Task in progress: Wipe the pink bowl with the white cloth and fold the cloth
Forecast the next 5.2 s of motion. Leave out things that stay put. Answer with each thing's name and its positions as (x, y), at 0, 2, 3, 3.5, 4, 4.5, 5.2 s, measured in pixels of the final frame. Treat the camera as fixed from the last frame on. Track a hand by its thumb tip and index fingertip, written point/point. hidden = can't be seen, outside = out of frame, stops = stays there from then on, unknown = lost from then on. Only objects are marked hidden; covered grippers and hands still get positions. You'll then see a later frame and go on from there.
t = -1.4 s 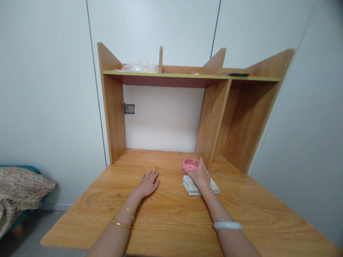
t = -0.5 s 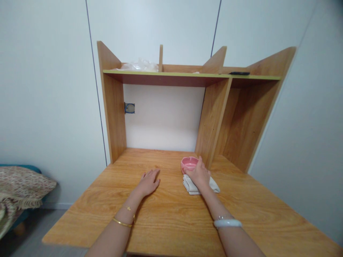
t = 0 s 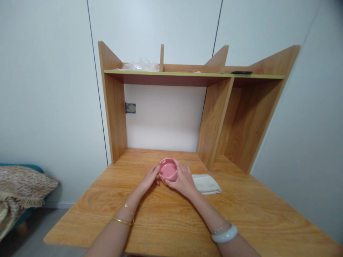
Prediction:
pink bowl: (168, 171) hidden (132, 163) stops
right hand: (166, 180)/(172, 159) (166, 178)/(168, 160) (171, 179)/(171, 159) (170, 179)/(169, 161) (175, 177)/(175, 159) (183, 182)/(182, 166) (183, 178)/(177, 171)

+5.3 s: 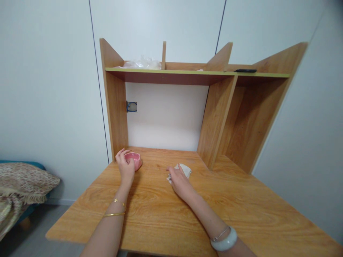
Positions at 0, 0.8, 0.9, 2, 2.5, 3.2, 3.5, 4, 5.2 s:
white cloth: (181, 172) (164, 174) (163, 174) (133, 177) (131, 178) (127, 178) stops
left hand: (130, 159)/(130, 152) (152, 167)/(150, 169) (153, 167)/(150, 169) (124, 167)/(117, 164) (123, 167)/(118, 162) (151, 165)/(151, 154) (167, 181)/(166, 172) (165, 183)/(163, 170) unknown
right hand: (175, 180)/(166, 173) (180, 177)/(174, 175) (179, 178)/(172, 176) (176, 183)/(169, 177) (175, 183)/(169, 178) (172, 182)/(170, 176) (170, 183)/(173, 172) (169, 183)/(170, 175) (169, 183)/(170, 176)

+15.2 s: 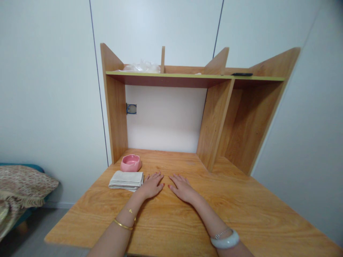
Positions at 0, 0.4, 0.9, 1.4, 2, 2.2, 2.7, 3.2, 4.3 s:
pink bowl: (131, 163) (131, 163) (131, 163) (131, 163) (131, 163) (131, 163) (132, 162) (133, 163) (161, 173)

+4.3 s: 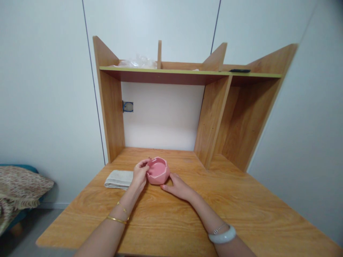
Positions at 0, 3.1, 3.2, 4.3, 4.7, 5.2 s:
white cloth: (121, 179) (140, 155) (155, 149) (180, 169) (180, 167) (175, 170)
left hand: (151, 165)/(149, 161) (151, 165)/(151, 162) (151, 166)/(151, 162) (151, 169)/(151, 163) (151, 168)/(150, 162) (158, 171)/(158, 161)
right hand: (162, 187)/(160, 172) (154, 152)/(155, 150) (166, 149)/(167, 148) (189, 162)/(190, 165) (185, 158)/(185, 159) (168, 170)/(173, 158)

